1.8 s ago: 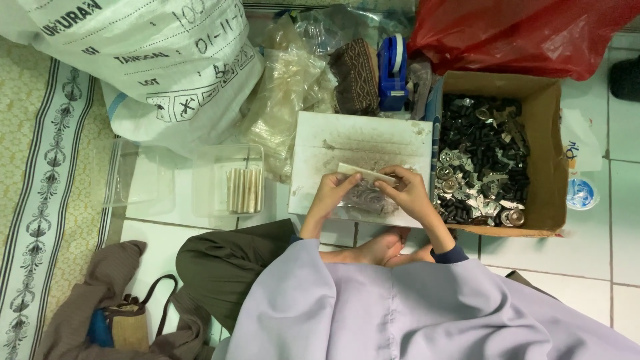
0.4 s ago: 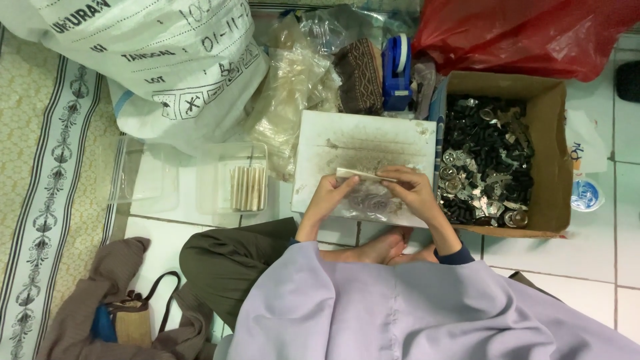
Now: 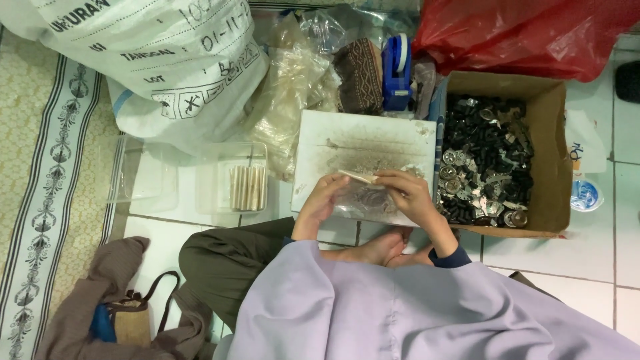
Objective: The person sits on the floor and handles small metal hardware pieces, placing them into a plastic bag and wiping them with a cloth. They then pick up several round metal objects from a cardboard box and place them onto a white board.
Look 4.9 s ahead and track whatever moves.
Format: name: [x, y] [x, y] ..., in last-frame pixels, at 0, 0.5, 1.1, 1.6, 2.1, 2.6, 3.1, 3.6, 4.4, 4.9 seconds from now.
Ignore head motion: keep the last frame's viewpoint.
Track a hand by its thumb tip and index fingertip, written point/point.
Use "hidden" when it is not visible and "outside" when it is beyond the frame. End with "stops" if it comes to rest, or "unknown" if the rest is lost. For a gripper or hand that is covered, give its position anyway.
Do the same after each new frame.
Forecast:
rolled plastic packet of metal pieces: [362, 177] [364, 175] [342, 174] [318, 163] [319, 164] [320, 165] stops
left hand: [355, 174]/[352, 180] [352, 177]/[354, 174] [342, 175]/[342, 171] [318, 166]/[317, 163] [321, 166]/[319, 162] [321, 167]/[320, 164] [321, 170]/[320, 166] stops
right hand: [387, 182]/[374, 180] [379, 183]/[376, 170] [358, 179]/[355, 164] [393, 86]/[405, 79] [405, 83]/[406, 86] [400, 85]/[404, 87] [403, 94]/[410, 95] [394, 105]/[402, 104] [404, 111]/[410, 110] [402, 109]/[401, 102]

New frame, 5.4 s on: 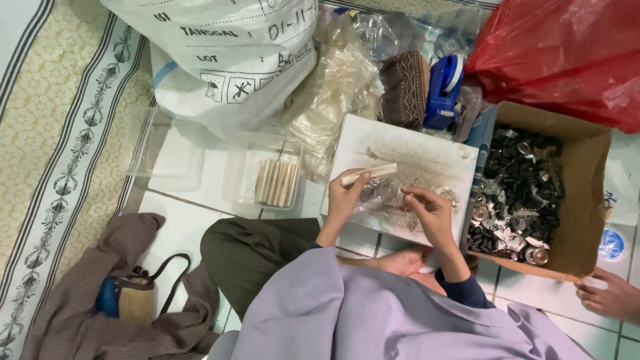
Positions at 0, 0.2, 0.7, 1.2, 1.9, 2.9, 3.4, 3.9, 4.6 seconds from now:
rolled plastic packet of metal pieces: [369, 174] [378, 184] [384, 198] [390, 199] [393, 204] [391, 200] [360, 197] [261, 179] [254, 176]
left hand: [369, 175]/[368, 172] [381, 187]/[379, 184] [386, 198]/[389, 199] [381, 201]/[386, 206] [392, 204]/[391, 204] [397, 209]/[388, 192] [360, 200]/[360, 194] [258, 188]/[259, 184] [257, 186]/[253, 186]
right hand: [403, 198]/[403, 189] [388, 206]/[388, 198] [387, 203]/[387, 196] [391, 205]/[430, 173] [391, 206]/[397, 202] [402, 205]/[401, 203] [370, 199]/[366, 193] [265, 174]/[258, 172] [255, 168]/[247, 164]

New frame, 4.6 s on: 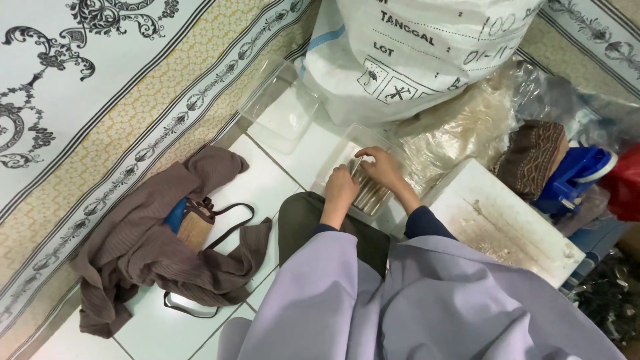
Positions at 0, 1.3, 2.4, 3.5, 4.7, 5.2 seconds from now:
brown patterned cloth: [531, 159] [531, 159] [526, 152] [503, 229] [500, 235] [498, 239]
left hand: [352, 178]/[346, 176] [365, 183]/[367, 169] [516, 199]/[517, 177] [542, 255]/[547, 254] [509, 256]/[507, 264] [510, 266]/[506, 262]
right hand: [362, 162]/[356, 155] [368, 169]/[361, 155] [520, 178]/[527, 175] [568, 263]/[560, 281] [572, 290]/[555, 293] [565, 291]/[571, 294]

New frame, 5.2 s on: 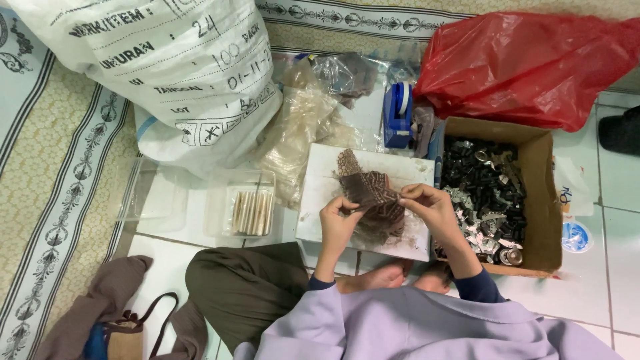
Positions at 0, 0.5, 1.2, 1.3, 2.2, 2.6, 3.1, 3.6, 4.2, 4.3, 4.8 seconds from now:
left hand: [364, 209]/[358, 207] [356, 198]/[352, 193] [342, 192]/[351, 182] [347, 197]/[360, 192] [378, 214]/[387, 219] [367, 193]/[375, 199] [376, 196]/[382, 203] [370, 196]/[376, 202] [373, 197]/[378, 205] [374, 198]/[379, 205] [369, 195]/[381, 203]
right hand: [398, 202]/[402, 201] [412, 187]/[408, 192] [470, 173]/[424, 158] [474, 176]/[420, 159] [475, 194]/[409, 168] [489, 185]/[427, 159] [464, 193]/[404, 169] [476, 188]/[414, 163] [479, 187]/[412, 165] [474, 186]/[405, 167] [444, 192]/[381, 185]

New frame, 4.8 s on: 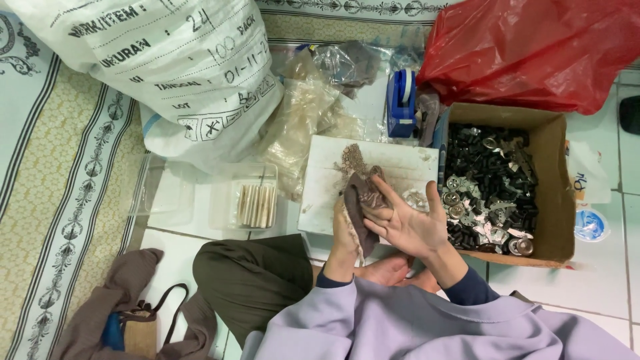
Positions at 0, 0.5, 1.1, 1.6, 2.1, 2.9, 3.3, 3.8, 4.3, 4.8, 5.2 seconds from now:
brown patterned cloth: [361, 198] [362, 191] [358, 193] [367, 195] [359, 201] [356, 199] [363, 201] [363, 207] [377, 212] [401, 251] [383, 234]
left hand: [363, 189]/[375, 196] [355, 191]/[366, 192] [360, 194]/[369, 188] [366, 199]/[380, 201] [361, 194]/[369, 204] [336, 188]/[361, 195] [362, 186]/[378, 210] [376, 218]/[374, 230] [390, 245]/[391, 248] [388, 238]/[392, 229] [375, 204]/[369, 196]
right hand: [439, 183]/[376, 178] [441, 181]/[380, 176] [441, 183]/[374, 188] [427, 188]/[387, 212] [436, 182]/[382, 201] [418, 186]/[371, 207] [384, 213]/[389, 180] [388, 210]/[374, 196] [397, 204]/[383, 190] [387, 233]/[374, 233] [380, 242]/[376, 200]

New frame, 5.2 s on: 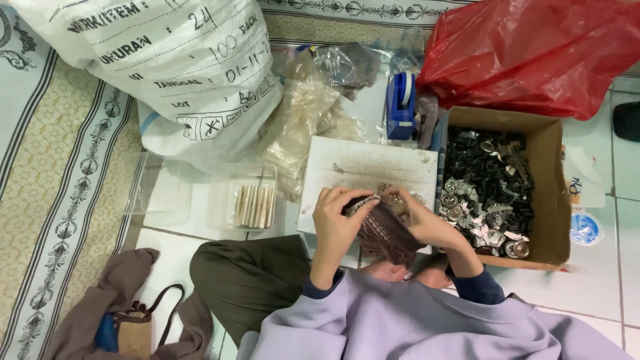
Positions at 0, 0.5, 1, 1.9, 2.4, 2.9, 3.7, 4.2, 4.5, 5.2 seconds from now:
brown patterned cloth: [384, 230] [387, 215] [391, 192] [391, 207] [404, 189] [400, 200] [404, 196] [402, 198] [407, 188] [395, 197]
left hand: [376, 199]/[371, 191] [349, 198]/[325, 162] [314, 209]/[352, 169] [363, 239]/[371, 173] [333, 225]/[374, 176] [357, 232]/[389, 181] [338, 229]/[373, 183] [337, 232]/[371, 186] [339, 227]/[391, 195] [349, 212]/[406, 201]
right hand: [380, 238]/[376, 196] [394, 230]/[389, 217] [397, 220]/[387, 210] [408, 190]/[398, 196] [425, 190]/[408, 185] [420, 193]/[404, 190] [413, 191]/[398, 189] [422, 177]/[406, 175] [409, 203]/[406, 190] [416, 198]/[404, 217]

